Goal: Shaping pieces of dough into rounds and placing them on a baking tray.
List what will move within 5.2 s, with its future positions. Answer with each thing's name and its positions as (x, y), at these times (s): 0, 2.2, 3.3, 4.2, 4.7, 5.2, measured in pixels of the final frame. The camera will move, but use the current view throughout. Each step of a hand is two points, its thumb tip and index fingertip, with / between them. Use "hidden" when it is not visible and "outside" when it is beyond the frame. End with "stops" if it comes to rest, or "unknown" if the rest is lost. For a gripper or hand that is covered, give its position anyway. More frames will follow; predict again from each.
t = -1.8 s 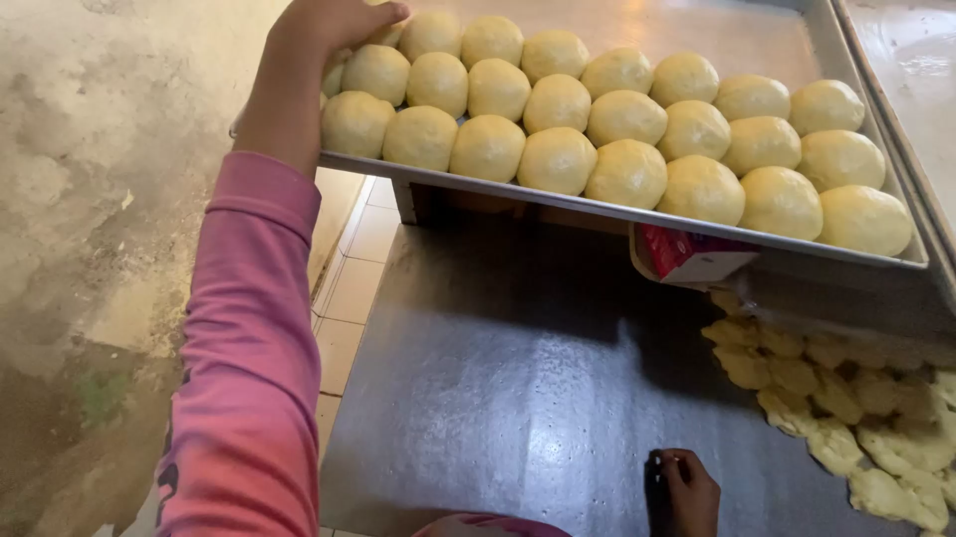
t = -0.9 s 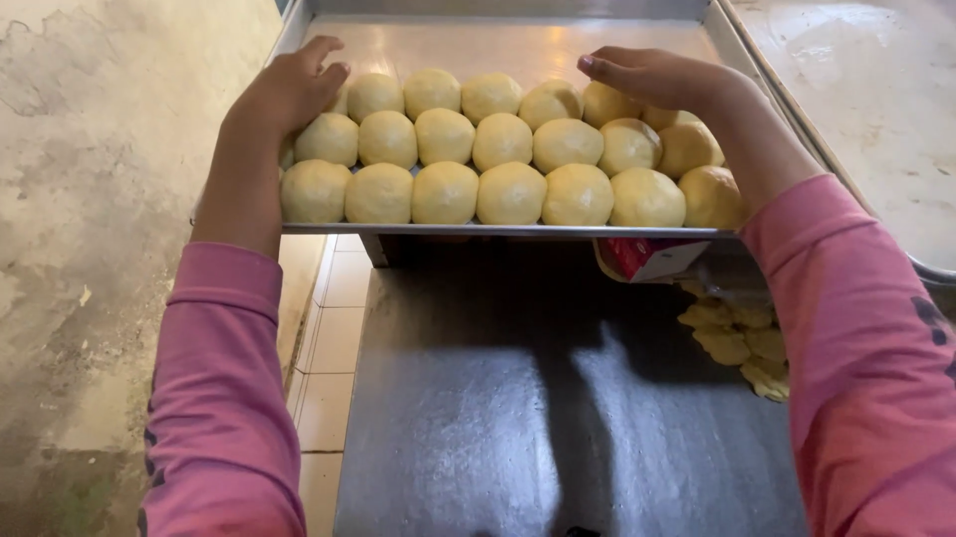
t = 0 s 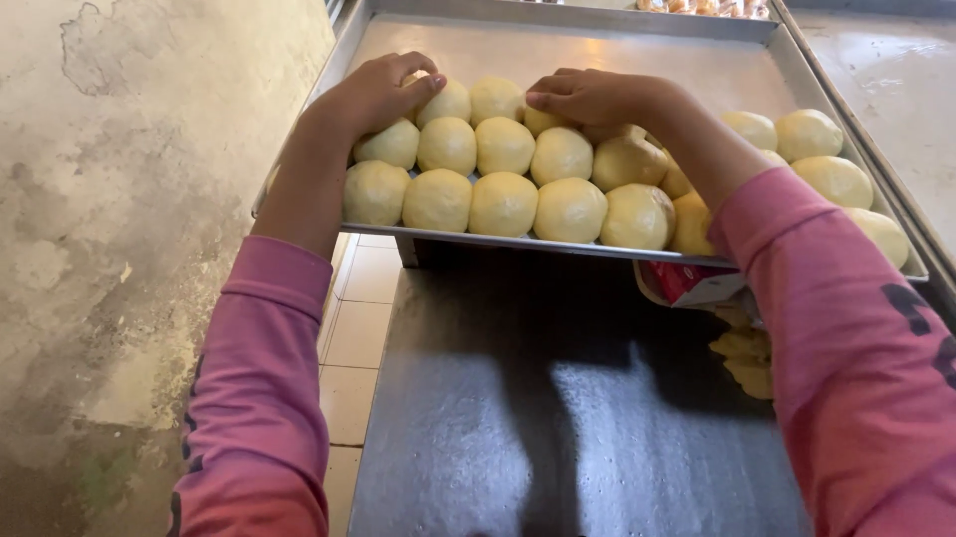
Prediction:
yellow dough piece: hidden (842, 403) (868, 495) (596, 488) (382, 387) (493, 442)
yellow dough piece: hidden (891, 441) (924, 507) (631, 523) outside outside
left hand: (435, 82)/(432, 75) (513, 334)/(553, 305) (585, 502)/(604, 497) (582, 494)/(592, 476) (366, 410)/(392, 361) unknown
right hand: (531, 99)/(530, 100) (836, 455)/(876, 446) (873, 523)/(895, 519) outside/(640, 523) outside outside

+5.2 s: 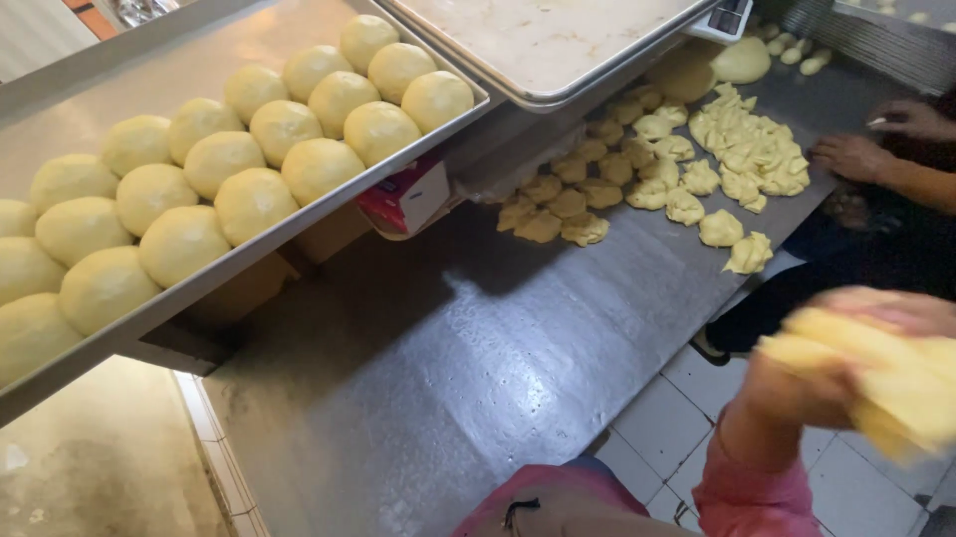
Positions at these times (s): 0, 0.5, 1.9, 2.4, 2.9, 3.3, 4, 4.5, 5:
yellow dough piece: (354, 475) (457, 441) (419, 456) (414, 419) (436, 450) (421, 405) (411, 406) (430, 474) (405, 472)
yellow dough piece: (874, 376) (542, 397) (548, 378) (495, 358) (532, 408) (524, 373) (500, 370) (516, 406) (540, 387)
right hand: (799, 370)/(831, 365) (526, 380)/(529, 346) (556, 382)/(544, 367) (473, 371)/(479, 353) (512, 454)/(509, 432) (512, 381)/(515, 361) (479, 367)/(489, 343) (484, 445)/(488, 426) (543, 392)/(539, 376)

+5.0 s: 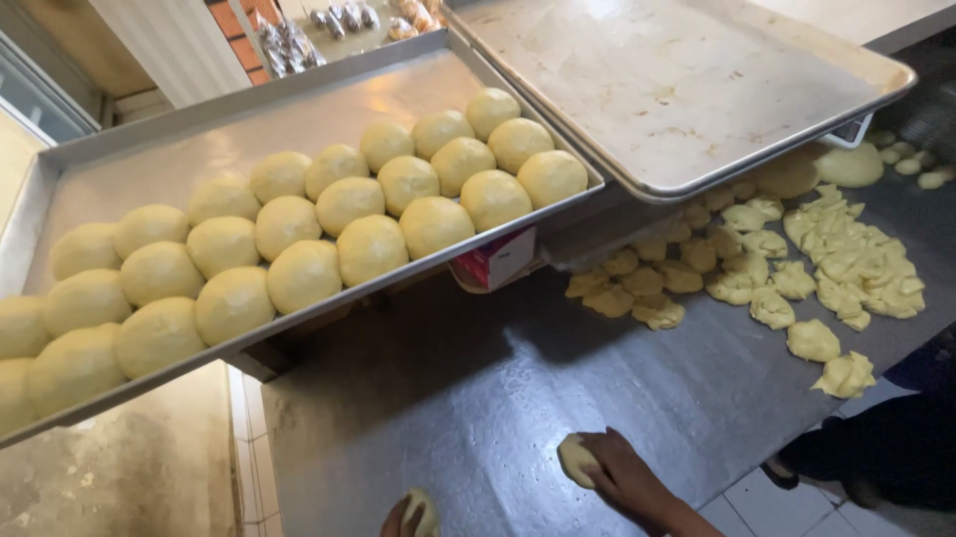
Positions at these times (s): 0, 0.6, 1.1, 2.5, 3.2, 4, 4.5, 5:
yellow dough piece: (420, 515) (449, 480) (435, 493) (445, 480) (437, 498) (442, 507) (422, 483) (441, 474)
yellow dough piece: (580, 459) (572, 445) (539, 463) (545, 452) (541, 459) (540, 467) (542, 434) (530, 445)
left hand: (443, 528)/(430, 498) (472, 467)/(451, 442) (480, 481)/(474, 465) (492, 480)/(483, 465) (481, 502)/(476, 486) (485, 518)/(475, 515) (440, 483)/(426, 467) (479, 449)/(470, 436)
right hand: (581, 467)/(578, 446) (552, 445)/(559, 418) (494, 485)/(492, 463) (503, 481)/(504, 462) (507, 495)/(510, 477) (514, 508)/(520, 493) (525, 440)/(531, 422) (487, 446)/(491, 436)

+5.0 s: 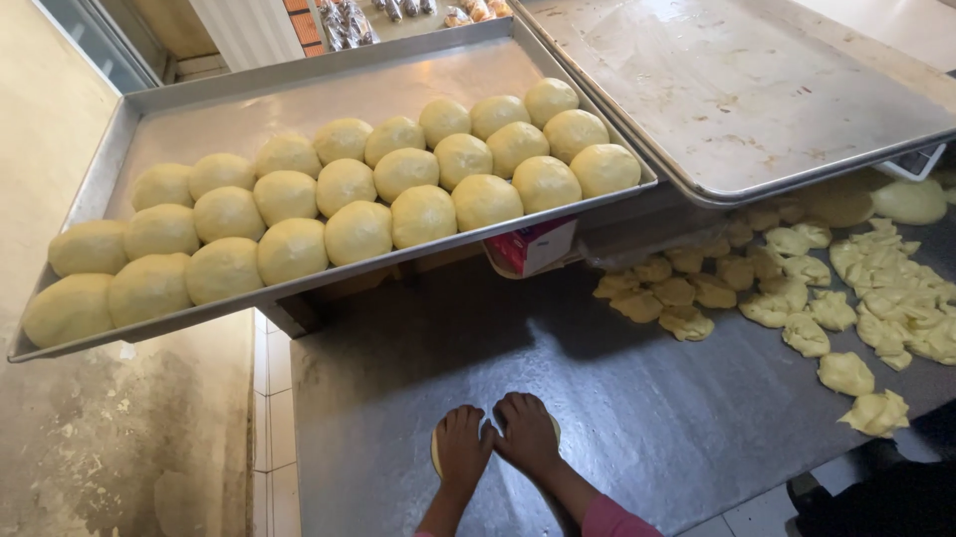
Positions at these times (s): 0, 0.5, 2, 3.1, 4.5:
yellow dough piece: (447, 447) (443, 480) (449, 434) (430, 437) (426, 446)
yellow dough piece: (538, 430) (541, 451) (546, 407) (572, 488) (574, 479)
left hand: (486, 428)/(478, 415) (468, 505)/(465, 477) (468, 420)/(457, 396) (439, 442)/(436, 424) (434, 452)/(432, 433)
right hand: (495, 425)/(500, 416) (530, 476)/(522, 455) (527, 407)/(540, 388) (557, 507)/(572, 471) (555, 492)/(573, 462)

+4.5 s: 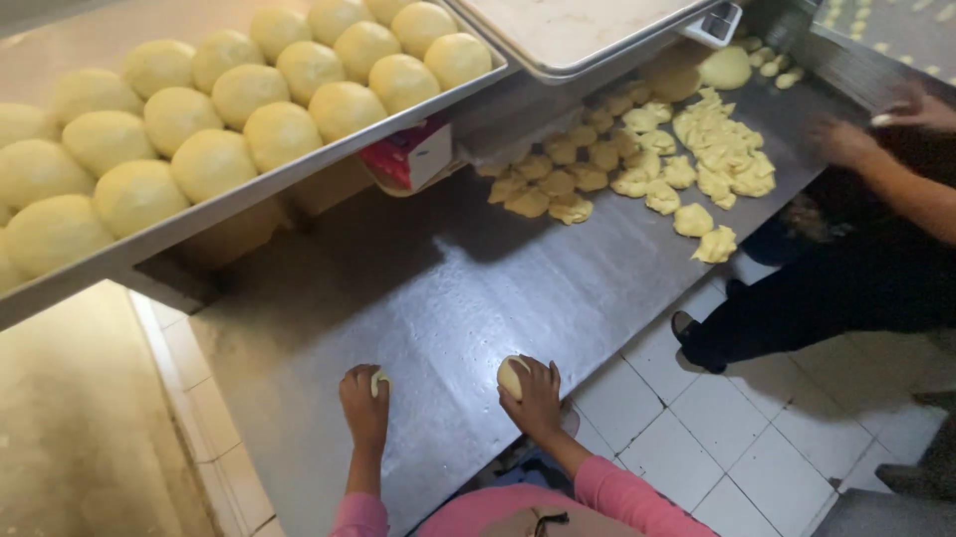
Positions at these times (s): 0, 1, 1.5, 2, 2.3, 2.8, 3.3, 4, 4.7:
yellow dough piece: (373, 385) (395, 451) (413, 393) (397, 434) (401, 379) (407, 430) (398, 407) (398, 398) (389, 403)
yellow dough piece: (514, 377) (503, 393) (478, 376) (482, 399) (480, 354) (481, 387) (480, 374) (476, 363) (483, 360)
left hand: (382, 389)/(377, 372) (409, 465)/(397, 432) (433, 388)/(419, 371) (434, 449)/(426, 427) (419, 374)/(410, 362) (450, 414)/(444, 402) (417, 426)/(410, 395) (418, 411)/(415, 391) (407, 414)/(400, 389)
right hand: (500, 393)/(510, 363) (500, 410)/(496, 379) (457, 387)/(465, 374) (460, 436)/(460, 407) (463, 368)/(468, 351) (453, 406)/(455, 395) (475, 397)/(470, 377) (468, 380)/(462, 362) (476, 381)/(469, 356)

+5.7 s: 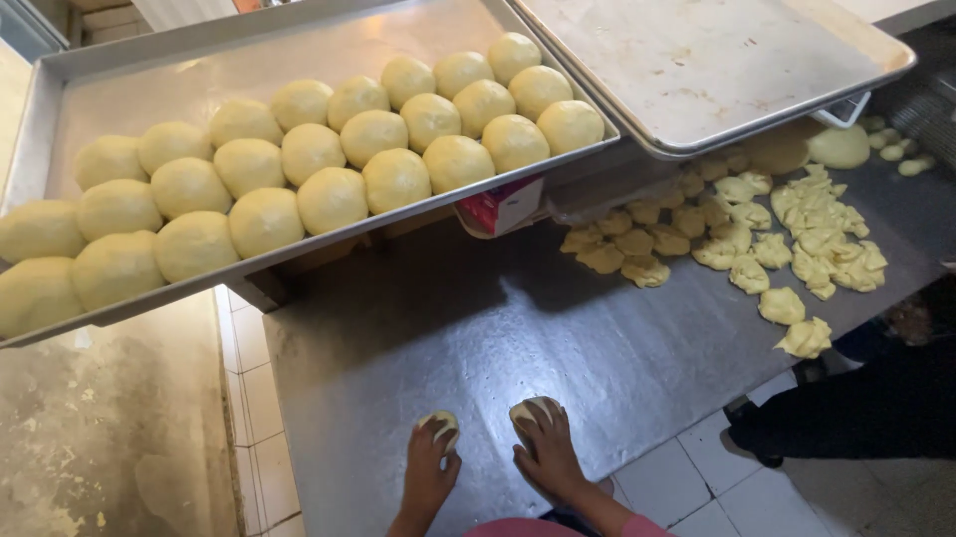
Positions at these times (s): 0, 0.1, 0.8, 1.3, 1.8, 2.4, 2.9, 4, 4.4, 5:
yellow dough piece: (441, 430) (449, 427) (439, 410) (439, 413) (441, 411) (439, 415) (441, 415) (443, 411) (437, 375) (433, 392)
yellow dough piece: (533, 416) (534, 416) (527, 395) (531, 398) (530, 399) (526, 406) (512, 396) (531, 402) (526, 359) (509, 365)
left hand: (456, 455)/(457, 431) (477, 446)/(473, 427) (479, 395)/(474, 380) (476, 398)/(473, 395) (477, 396)/(472, 398) (475, 401)/(471, 394) (479, 399)/(472, 383) (468, 433)/(459, 409) (455, 375)/(439, 359) (471, 374)/(462, 363)
right hand: (516, 447)/(517, 422) (508, 443)/(511, 424) (509, 394)/(510, 383) (514, 398)/(515, 389) (509, 398)/(513, 391) (507, 404)/(510, 396) (492, 397)/(497, 380) (508, 428)/(512, 405) (508, 369)/(515, 353) (491, 368)/(498, 351)

